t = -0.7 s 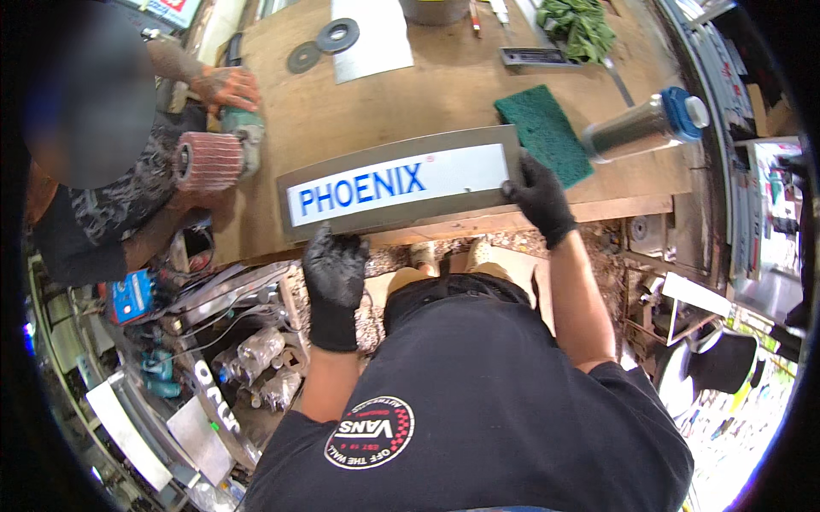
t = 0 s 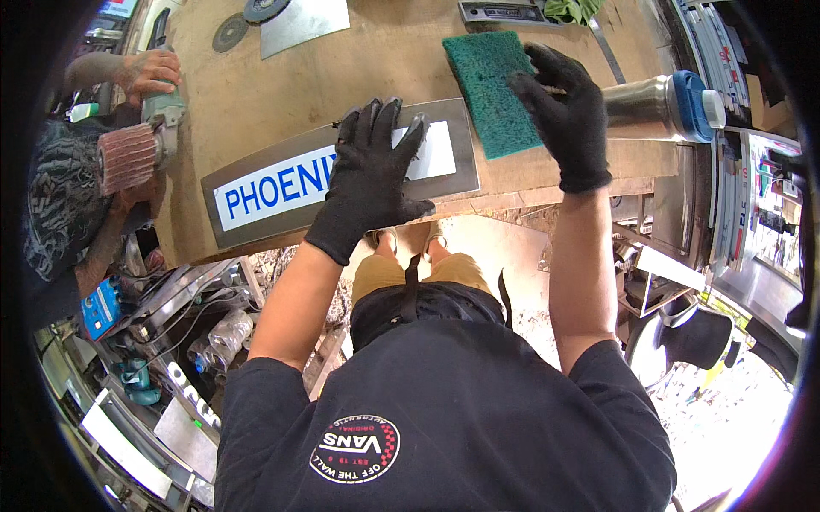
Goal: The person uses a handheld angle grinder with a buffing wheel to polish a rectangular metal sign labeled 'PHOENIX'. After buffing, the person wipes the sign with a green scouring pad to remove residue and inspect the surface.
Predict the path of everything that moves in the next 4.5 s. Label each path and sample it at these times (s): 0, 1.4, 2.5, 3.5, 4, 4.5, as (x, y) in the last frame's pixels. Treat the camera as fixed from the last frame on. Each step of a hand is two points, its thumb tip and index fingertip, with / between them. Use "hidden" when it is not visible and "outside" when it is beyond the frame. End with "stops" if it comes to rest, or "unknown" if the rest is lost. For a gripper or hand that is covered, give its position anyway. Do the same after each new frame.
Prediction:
angle grinder with buffing wheel: (151, 138) (151, 138) (151, 138) (184, 253) (357, 396) (552, 431)
left hand: (425, 209)/(422, 117) (125, 247)/(138, 218) (91, 251)/(94, 230) (164, 359)/(170, 351) (373, 480)/(369, 465) (546, 503)/(542, 502)
right hand: (506, 79)/(522, 50) (493, 86)/(513, 68) (409, 156)/(413, 133) (192, 302)/(173, 268) (340, 393)/(399, 345) (496, 421)/(524, 391)

